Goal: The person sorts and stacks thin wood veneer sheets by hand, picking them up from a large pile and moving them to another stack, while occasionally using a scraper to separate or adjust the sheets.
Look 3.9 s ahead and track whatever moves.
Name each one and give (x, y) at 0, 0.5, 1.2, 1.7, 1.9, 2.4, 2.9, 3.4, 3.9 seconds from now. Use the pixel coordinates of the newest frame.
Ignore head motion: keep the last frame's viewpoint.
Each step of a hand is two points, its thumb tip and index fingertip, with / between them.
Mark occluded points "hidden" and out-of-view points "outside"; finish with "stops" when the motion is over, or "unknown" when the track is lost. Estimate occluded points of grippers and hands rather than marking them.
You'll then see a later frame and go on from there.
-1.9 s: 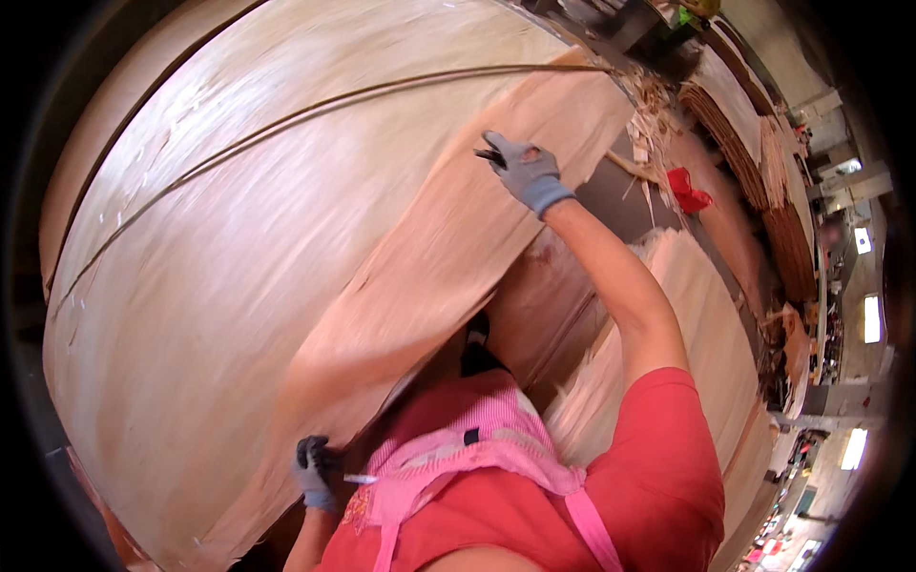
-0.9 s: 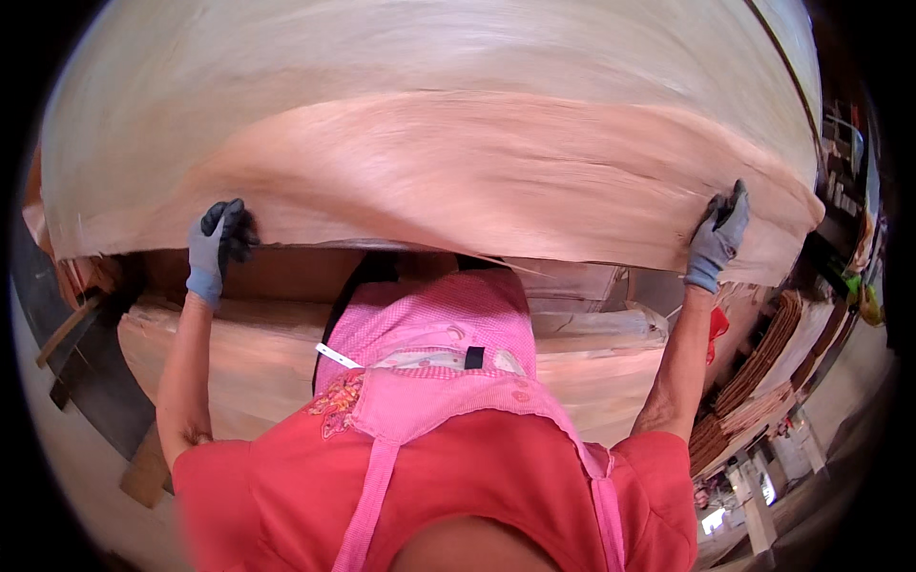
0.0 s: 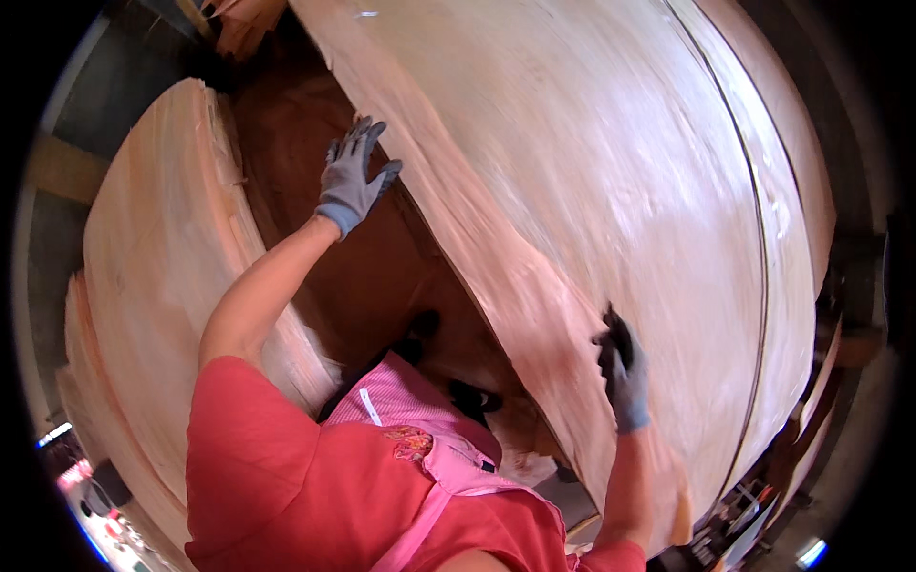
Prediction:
pinkish wood veneer sheet: (501, 279) (475, 242) stops
black-handled scraper knife: (613, 323) (462, 113) (423, 83) (437, 114) (445, 122) (491, 199) (526, 279) (564, 333) (601, 375)
left hand: (399, 164)/(383, 123) (413, 100)/(393, 70) (415, 109)/(399, 75) (413, 106)/(400, 73) (417, 105)/(401, 66) (436, 132)/(425, 87) (454, 195)/(455, 147) (494, 268)/(498, 222) (564, 346)/(573, 310)
right hand: (610, 346)/(612, 317) (472, 130)/(471, 108) (430, 98)/(425, 70) (453, 132)/(438, 106) (462, 139)/(442, 112) (511, 216)/(485, 183) (548, 301)/(523, 267) (582, 348)/(562, 321) (612, 386)/(598, 366)

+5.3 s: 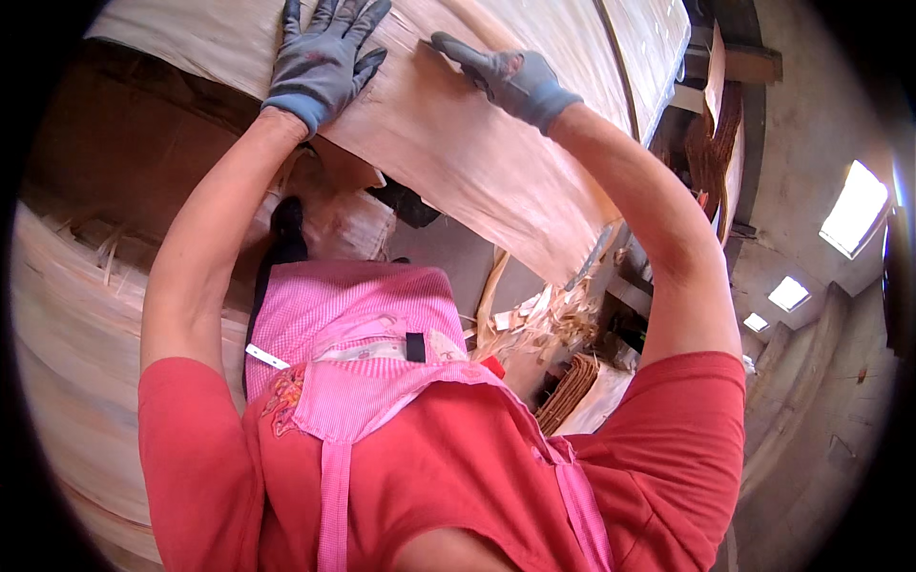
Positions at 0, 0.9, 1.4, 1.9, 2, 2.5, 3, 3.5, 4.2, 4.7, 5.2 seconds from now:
black-handled scraper knife: (447, 51) (662, 224) (524, 78) (561, 198) (566, 218) (580, 297) (559, 141) stops
long thin wooden stick: (620, 64) (628, 82) outside stops
narrow veneer offcut strip: (494, 29) (494, 29) (491, 81) (664, 43) (688, 128) (512, 380) (512, 380) hidden hidden hidden hidden
white tape strip: (266, 357) (266, 357) (266, 357) (266, 357) (266, 357) (266, 357) (266, 357) (266, 357) (266, 357) (266, 357) (338, 332)
left hand: (376, 50)/outside (307, 34)/outside (372, 43)/outside (391, 55)/(395, 2) (379, 52)/outside (349, 45)/outside (359, 49)/outside (351, 41)/outside (223, 224)/(212, 199) (296, 349)/(301, 335) (323, 321)/(327, 311)
right hand: (484, 73)/(442, 43) (647, 221)/(658, 196) (507, 86)/(520, 71) (718, 242)/(714, 237) (676, 304)/(673, 302) (562, 296)/(550, 294) (563, 179)/(560, 179) (567, 233)/(578, 221) (578, 236)/(589, 220) (518, 231)/(508, 215) (443, 237)/(423, 218)

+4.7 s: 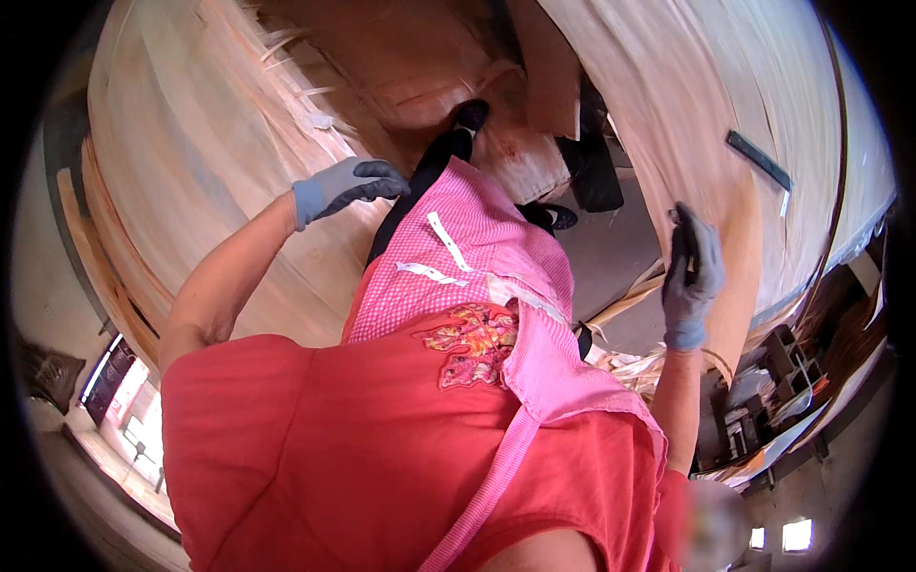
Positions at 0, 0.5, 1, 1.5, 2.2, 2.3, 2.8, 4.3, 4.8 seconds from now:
white tape strip: (448, 240) (439, 204) (345, 30) (411, 11) outside outside hidden hidden outside
left hand: (392, 196)/(407, 190) (434, 182)/(447, 180) (349, 14)/outside (433, 24)/outside outside outside unknown
right hand: (681, 236)/(682, 209) (607, 175)/(599, 137) outside (438, 10)/outside outside unknown

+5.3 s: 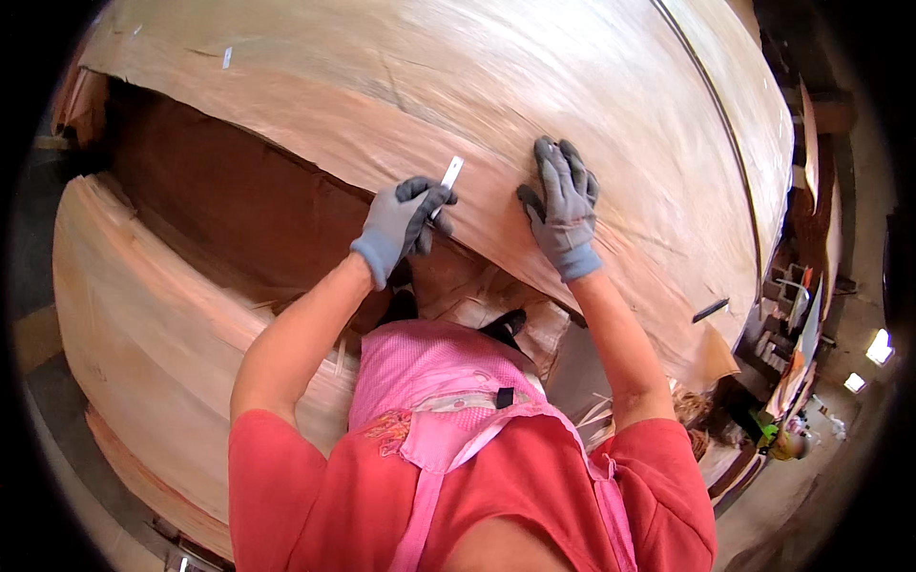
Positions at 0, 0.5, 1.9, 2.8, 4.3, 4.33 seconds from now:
white tape strip: (447, 183) (486, 166) (666, 262) (674, 269) stops
left hand: (447, 189)/(451, 199) (479, 168)/(482, 180) (649, 251)/(646, 259) (550, 348)/(549, 334) (667, 298)/(683, 278) (667, 297)/(682, 277)
right hand: (527, 191)/(542, 145) (509, 191)/(483, 158) (662, 290)/(677, 269) (700, 280)/(704, 262) (729, 361)/(735, 348) (726, 363)/(732, 351)

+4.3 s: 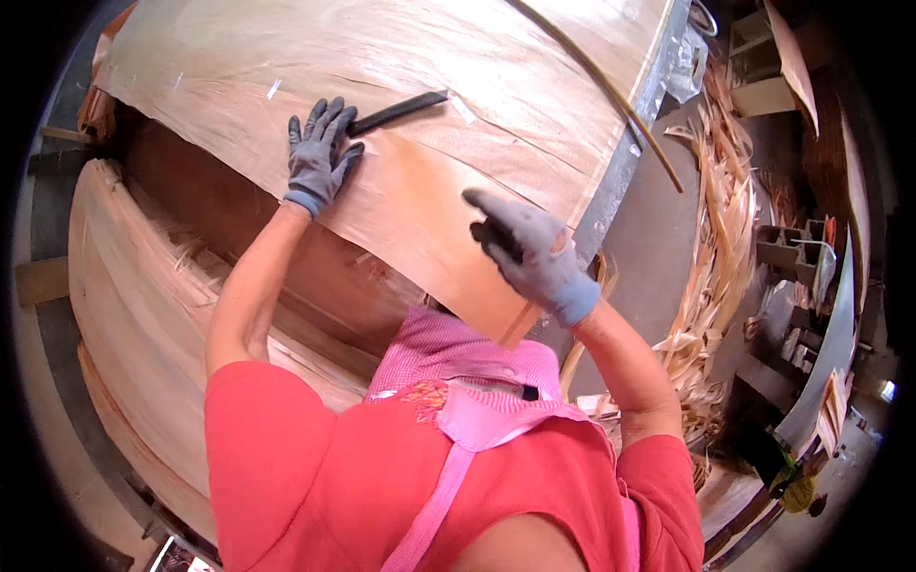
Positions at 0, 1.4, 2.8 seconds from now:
black-handled scraper knife: (398, 112) (629, 346) (704, 165)
left hand: (356, 147)/(352, 109) (549, 220)/(563, 171) (621, 278)/(626, 259)
right hand: (479, 236)/(474, 199) (618, 350)/(606, 345) (701, 167)/(698, 154)

